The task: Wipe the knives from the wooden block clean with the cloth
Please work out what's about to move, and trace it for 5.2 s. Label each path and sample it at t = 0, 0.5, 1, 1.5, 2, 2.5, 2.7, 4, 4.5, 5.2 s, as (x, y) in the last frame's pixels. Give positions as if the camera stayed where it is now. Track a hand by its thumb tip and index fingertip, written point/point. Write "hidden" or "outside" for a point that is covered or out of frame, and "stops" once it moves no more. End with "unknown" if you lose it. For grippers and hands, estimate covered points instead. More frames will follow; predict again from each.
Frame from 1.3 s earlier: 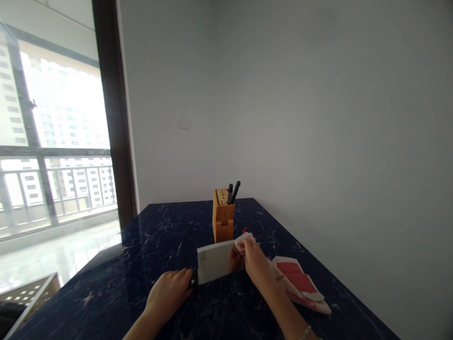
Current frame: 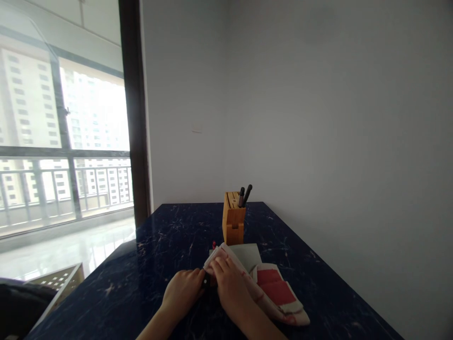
cleaver with black handle: (237, 255) (232, 255) (232, 255) (233, 256) (232, 254) (231, 254) (231, 254) (219, 266) (231, 254) (231, 255)
red and white cloth: (270, 289) (273, 293) (272, 293) (271, 294) (272, 295) (272, 295) (272, 297) (277, 295) (273, 299) (274, 302)
right hand: (219, 273)/(208, 265) (220, 279)/(210, 279) (225, 291)/(212, 280) (225, 291)/(211, 273) (223, 290)/(210, 281) (225, 291)/(212, 280) (223, 290)/(211, 281) (234, 264)/(223, 245) (220, 280)/(210, 276) (221, 283)/(210, 279)

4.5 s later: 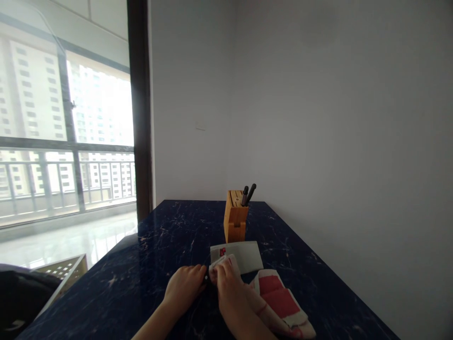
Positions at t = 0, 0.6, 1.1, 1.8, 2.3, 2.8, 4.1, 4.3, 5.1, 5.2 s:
cleaver with black handle: (232, 252) (232, 253) (232, 252) (225, 260) (243, 251) (237, 254) (218, 262) (225, 262) (233, 254) (233, 253)
red and white cloth: (274, 298) (276, 301) (281, 303) (302, 298) (265, 280) (269, 287) (275, 285) (288, 289) (277, 297) (276, 297)
right hand: (222, 277)/(211, 273) (222, 279)/(212, 275) (228, 281)/(217, 278) (252, 251)/(246, 248) (223, 272)/(212, 253) (222, 273)/(214, 270) (231, 259)/(223, 247) (249, 254)/(239, 243) (223, 282)/(213, 276) (223, 281)/(212, 275)

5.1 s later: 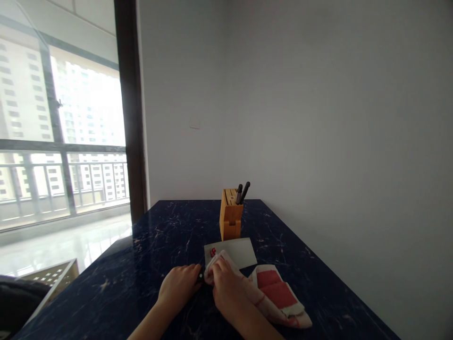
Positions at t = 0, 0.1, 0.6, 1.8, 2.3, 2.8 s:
cleaver with black handle: (229, 252) (229, 251) (220, 258) (200, 229) (174, 249) (186, 264)
red and white cloth: (270, 293) (269, 293) (286, 294) (296, 288) stops
left hand: (197, 282)/(199, 278) (196, 282)/(199, 278) (198, 281)/(199, 276) (200, 258)/(200, 273) (209, 272)/(214, 264) (204, 264)/(201, 289)
right hand: (219, 281)/(208, 275) (218, 280)/(207, 274) (239, 269)/(228, 267) (198, 294)/(202, 273) (213, 280)/(209, 272) (236, 266)/(227, 265)

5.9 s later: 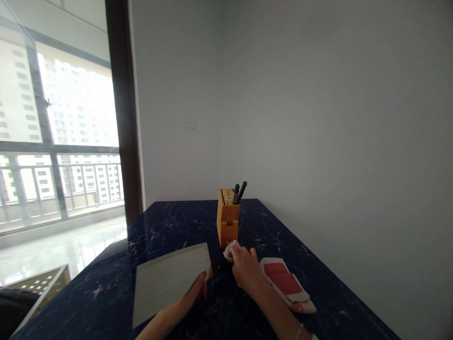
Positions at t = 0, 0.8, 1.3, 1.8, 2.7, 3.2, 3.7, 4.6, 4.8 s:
cleaver with black handle: (180, 277) (180, 276) (177, 269) (173, 262) (198, 241) (185, 246) (180, 246) (190, 253) (191, 254)
red and white cloth: (280, 281) (283, 284) (277, 284) (294, 289) (294, 289) (294, 289) (287, 287) (274, 283) (275, 283)
right hand: (238, 263)/(229, 256) (237, 270)/(227, 262) (232, 268)/(224, 260) (225, 263)/(221, 242) (225, 263)/(228, 273) (229, 255)/(230, 250) unknown

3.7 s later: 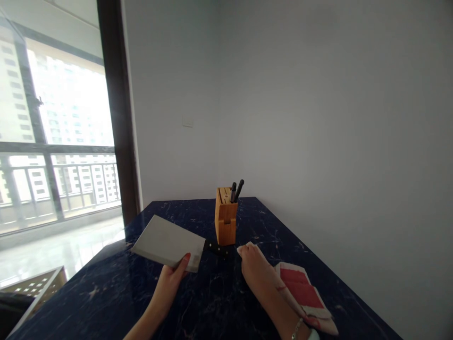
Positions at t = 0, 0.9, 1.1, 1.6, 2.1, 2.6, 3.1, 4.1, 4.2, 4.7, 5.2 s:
cleaver with black handle: (177, 246) (187, 253) (188, 254) (187, 254) (187, 254) (187, 253) (184, 253) (189, 254) (187, 253) (167, 243) (179, 247)
red and white cloth: (284, 284) (271, 280) (272, 280) (277, 282) (272, 281) (285, 286) (291, 290) (276, 287) (277, 288) (279, 286) (269, 278)
left hand: (190, 256)/(189, 251) (205, 268)/(207, 257) (206, 269)/(207, 260) (204, 267)/(203, 260) (205, 268)/(204, 259) (204, 267)/(200, 260) (199, 263)/(194, 255) (205, 268)/(207, 260) (203, 267)/(205, 261) (179, 252)/(178, 241) (183, 258)/(188, 250)

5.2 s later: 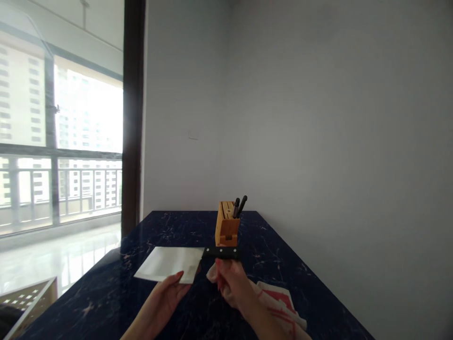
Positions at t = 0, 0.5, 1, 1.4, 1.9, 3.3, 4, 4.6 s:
cleaver with black handle: (180, 263) (235, 192) (238, 190) (228, 191) (222, 195) stops
red and white cloth: (273, 302) (244, 293) (244, 293) (244, 293) (244, 293) (244, 293) (244, 293) (268, 296)
slim knife with dark handle: (236, 207) (236, 207) (236, 207) (236, 207) (236, 207) (236, 206) (196, 239) (179, 248)
left hand: (184, 275)/(190, 267) (185, 265)/(200, 272) (186, 269)/(194, 271) (190, 273)/(197, 275) (196, 277)/(201, 280) (201, 284)/(211, 292) (185, 268)/(209, 276) (182, 270)/(182, 276)
right hand: (223, 255)/(219, 256) (260, 171)/(258, 172) (259, 163)/(257, 165) (230, 163)/(235, 167) (220, 191)/(228, 190) (232, 202)/(235, 207) (204, 257)/(202, 259) (237, 282)/(228, 278)

